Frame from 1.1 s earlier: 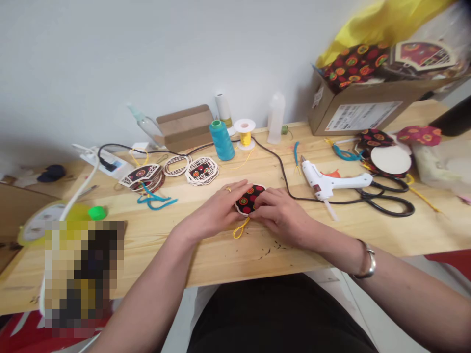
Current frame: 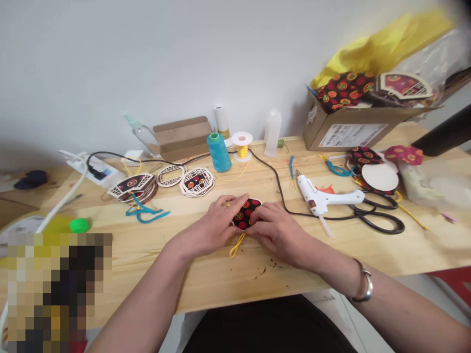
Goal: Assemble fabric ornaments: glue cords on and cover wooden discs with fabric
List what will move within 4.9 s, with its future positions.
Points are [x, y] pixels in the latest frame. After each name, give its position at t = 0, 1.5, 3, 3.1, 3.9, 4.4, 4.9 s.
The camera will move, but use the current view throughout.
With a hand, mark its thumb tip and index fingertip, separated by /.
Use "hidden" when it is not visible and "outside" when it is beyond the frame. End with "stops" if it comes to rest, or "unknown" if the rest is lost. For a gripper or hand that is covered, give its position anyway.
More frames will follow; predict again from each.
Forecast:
left hand: [241, 224]/[250, 196] [242, 224]/[249, 195] [236, 213]/[242, 206] [236, 217]/[241, 206] [235, 216]/[241, 208] [239, 221]/[240, 191] [241, 227]/[245, 192]
right hand: [252, 232]/[246, 236] [261, 250]/[248, 238] [265, 246]/[246, 237] [265, 246]/[246, 238] [283, 216]/[271, 195] [268, 225]/[262, 202] [256, 226]/[253, 200]

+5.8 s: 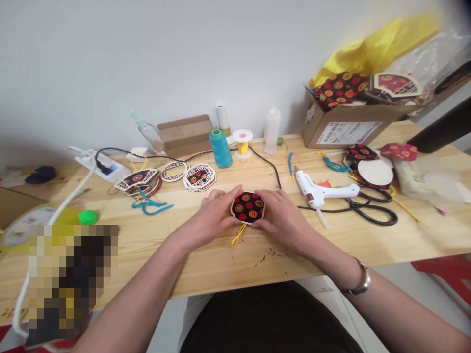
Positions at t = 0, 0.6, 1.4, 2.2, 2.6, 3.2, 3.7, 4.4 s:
blue tassel with yellow cord: [290, 165] [290, 165] [290, 165] [290, 165] [290, 165] [290, 165] [290, 164] [280, 184]
left hand: [243, 217]/[244, 186] [243, 218]/[242, 184] [240, 217]/[241, 184] [241, 216]/[241, 186] [240, 216]/[240, 186] [240, 216]/[241, 187] [239, 216]/[238, 185] [231, 199]/[236, 179]
right hand: [253, 220]/[252, 196] [254, 220]/[250, 194] [253, 221]/[252, 192] [253, 220]/[252, 190] [252, 222]/[249, 190] [253, 226]/[249, 194] [296, 172]/[297, 179] [280, 171]/[281, 177]

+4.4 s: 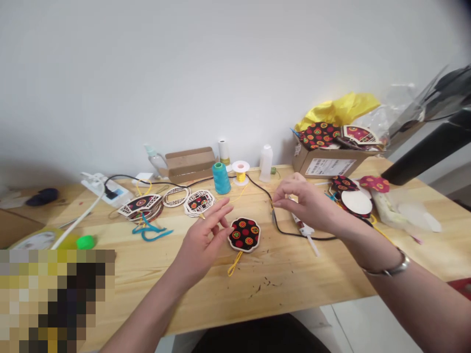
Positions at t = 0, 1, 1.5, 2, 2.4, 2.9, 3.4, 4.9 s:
black patterned fabric ornament with yellow loop: [244, 235] [246, 234] [246, 234] [245, 234] [245, 237] [230, 270] [227, 269] [226, 268]
blue tassel with yellow cord: [274, 212] [295, 287] [274, 332] [273, 331] [272, 329] [277, 306] [277, 302] [268, 277]
left hand: [231, 228]/[235, 209] [244, 247]/[237, 229] [259, 245]/[238, 211] [254, 242]/[238, 213] [254, 246]/[241, 215] [226, 289]/[246, 243] [218, 289]/[247, 247] [227, 294]/[229, 244]
right hand: [273, 202]/[275, 208] [291, 286]/[288, 299] [270, 342]/outside [267, 340]/outside [268, 339]/outside [271, 317]/[274, 331] [273, 305]/[278, 321] [272, 275]/[273, 286]

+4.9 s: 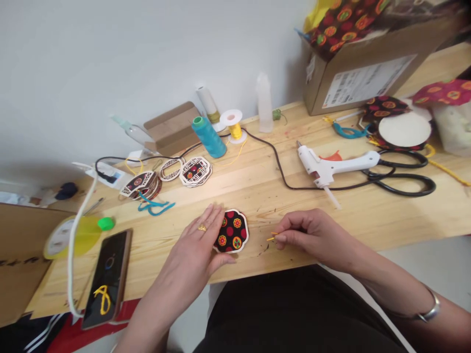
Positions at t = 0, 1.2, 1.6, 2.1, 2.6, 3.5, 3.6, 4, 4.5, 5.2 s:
blue tassel with yellow cord: [273, 237] [272, 243] [258, 208] [256, 198] [254, 189] stops
white hot glue gun: [327, 168] [327, 168] [327, 168] [327, 168] [327, 168] [327, 168] [327, 168] [327, 168] [319, 166] [306, 204]
right hand: [277, 235]/[279, 246] [279, 236]/[276, 244] [263, 199]/[260, 210] [253, 203]/[254, 207] [258, 230]/[241, 221] [257, 234]/[238, 230] [257, 234]/[240, 233] [258, 242]/[246, 251] [332, 171]/[315, 167] unknown

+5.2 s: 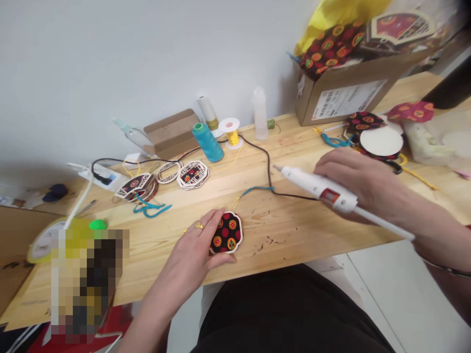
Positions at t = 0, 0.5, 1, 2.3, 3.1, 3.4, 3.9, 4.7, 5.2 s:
blue tassel with yellow cord: [252, 189] [252, 189] [252, 189] [252, 189] [252, 189] [252, 189] [252, 189] [257, 205] [259, 213]
white hot glue gun: [298, 205] [288, 235] [285, 233] [281, 230] [279, 228] [281, 232] [314, 175] [320, 169] [320, 169]

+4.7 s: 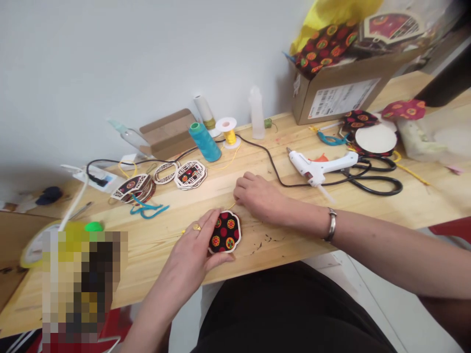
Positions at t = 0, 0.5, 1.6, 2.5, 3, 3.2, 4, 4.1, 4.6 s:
blue tassel with yellow cord: [252, 203] [257, 212] [257, 224] [256, 222] [249, 225] [248, 225] [244, 225] [244, 225] hidden
right hand: [241, 197]/[241, 200] [263, 211]/[254, 212] [264, 224]/[267, 232] [277, 224]/[266, 228] [265, 224]/[257, 226] [262, 227]/[256, 227] [255, 226]/[249, 227] [255, 227]/[248, 226] [248, 228]/[243, 227]

